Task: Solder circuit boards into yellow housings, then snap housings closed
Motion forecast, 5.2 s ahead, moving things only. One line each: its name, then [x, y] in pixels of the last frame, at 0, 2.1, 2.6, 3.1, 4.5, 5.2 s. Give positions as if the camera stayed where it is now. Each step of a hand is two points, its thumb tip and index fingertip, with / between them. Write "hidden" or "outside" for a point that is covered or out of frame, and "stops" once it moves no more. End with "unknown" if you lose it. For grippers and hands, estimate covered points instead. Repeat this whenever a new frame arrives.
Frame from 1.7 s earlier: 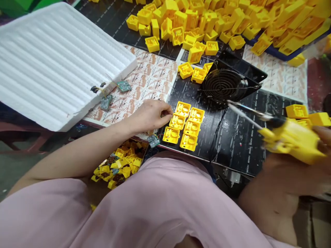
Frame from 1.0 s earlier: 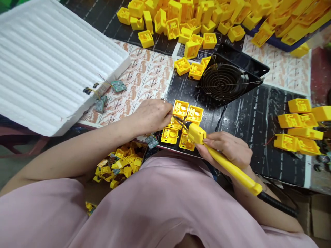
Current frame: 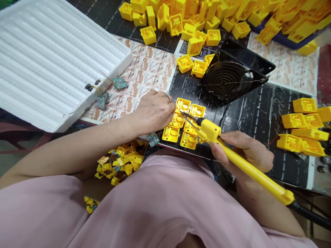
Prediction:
yellow soldering gun: [221, 143] hidden hidden hidden [225, 128] [231, 129]
small green circuit board: [121, 83] [121, 83] [120, 82] [151, 101] hidden hidden
left hand: [172, 110]/[166, 114] [152, 94]/[152, 93] [105, 74]/[107, 75] [156, 90]/[155, 88] [173, 101]/[173, 102] [177, 100]/[175, 107]

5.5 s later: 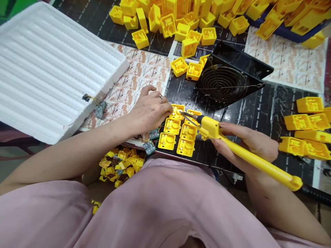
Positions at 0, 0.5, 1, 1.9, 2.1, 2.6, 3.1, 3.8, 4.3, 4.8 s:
yellow soldering gun: [226, 141] [214, 136] [228, 135] [224, 142] [222, 141] [222, 142] [218, 141] [228, 141] [231, 142] [228, 141]
left hand: [169, 108]/[168, 116] [169, 110]/[169, 105] [167, 109]/[167, 108] [168, 113]/[167, 112] [167, 113]/[167, 112] [168, 113]/[167, 112] [168, 112]/[167, 112] [168, 112]/[167, 113] [164, 108]/[166, 108] [168, 111]/[169, 110]
right hand: [211, 137]/[215, 125] [203, 133]/[206, 123] [210, 133]/[218, 120] [206, 140]/[215, 142] [204, 140]/[212, 143] [203, 143]/[210, 143] [204, 142]/[210, 143] [210, 139]/[227, 119] [215, 135]/[230, 126] [213, 140]/[228, 123]

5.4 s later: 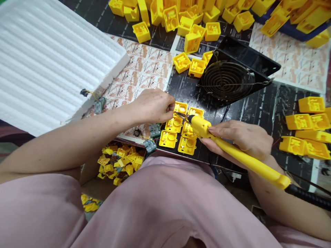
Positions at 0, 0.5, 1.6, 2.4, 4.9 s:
yellow soldering gun: [215, 138] [232, 138] [228, 140] [229, 140] [261, 159]
right hand: [202, 138]/[208, 137] [214, 136]/[219, 131] [209, 140]/[220, 142] [209, 137]/[216, 123] [259, 152]/[276, 131]

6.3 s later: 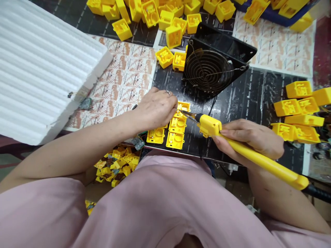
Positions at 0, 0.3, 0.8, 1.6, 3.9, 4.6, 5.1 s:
yellow soldering gun: [227, 140] [223, 141] [233, 139] [229, 137] [249, 154] [242, 156] [222, 155]
left hand: [173, 107]/[171, 108] [174, 106]/[170, 109] [174, 106]/[169, 110] [174, 99]/[172, 104] unknown
right hand: [208, 137]/[218, 140] [207, 138]/[215, 142] [219, 136]/[226, 139] [214, 131]/[225, 125] [241, 142]/[258, 126] [227, 148]/[244, 137] [209, 150]/[219, 155]

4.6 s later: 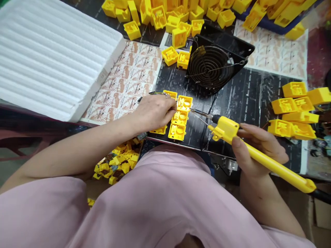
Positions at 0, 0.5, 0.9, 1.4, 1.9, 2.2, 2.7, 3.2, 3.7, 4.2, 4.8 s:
yellow soldering gun: [241, 144] [222, 141] [218, 142] [220, 141] [231, 140] [233, 138] [238, 140] [227, 149] [220, 148] [236, 147] [252, 147]
left hand: [172, 110]/[170, 111] [174, 109]/[170, 112] [175, 108]/[169, 111] [175, 108]/[169, 113] [175, 108]/[169, 115] [174, 107]/[175, 99] [173, 103]/[172, 107] [174, 112]/[166, 117] [175, 114]/[167, 118] [176, 114]/[168, 117] [169, 106]/[173, 99]
right hand: [227, 138]/[243, 125] [210, 139]/[219, 142] [206, 139]/[216, 144] [205, 137]/[215, 143] [216, 135]/[223, 142] [219, 133]/[233, 119] [224, 134]/[242, 120] [213, 145]/[222, 148] [207, 146]/[216, 149] unknown

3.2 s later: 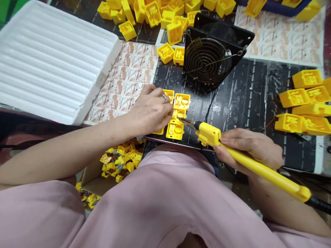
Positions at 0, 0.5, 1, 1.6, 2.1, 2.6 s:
yellow soldering gun: [226, 148] [219, 147] [236, 147] [255, 146] [274, 157] [287, 153]
yellow plastic housing: [182, 101] [182, 101] [182, 101] [182, 101] [149, 98] hidden
yellow plastic housing: [179, 114] [179, 114] [179, 114] [179, 114] [149, 114] hidden
yellow plastic housing: [159, 131] [159, 131] [159, 131] [159, 131] [129, 131] hidden
left hand: [172, 111]/[164, 116] [173, 112]/[165, 117] [174, 113]/[166, 116] [165, 105]/[171, 97] [149, 113]/[158, 105] unknown
right hand: [212, 144]/[220, 148] [205, 146]/[215, 149] unknown

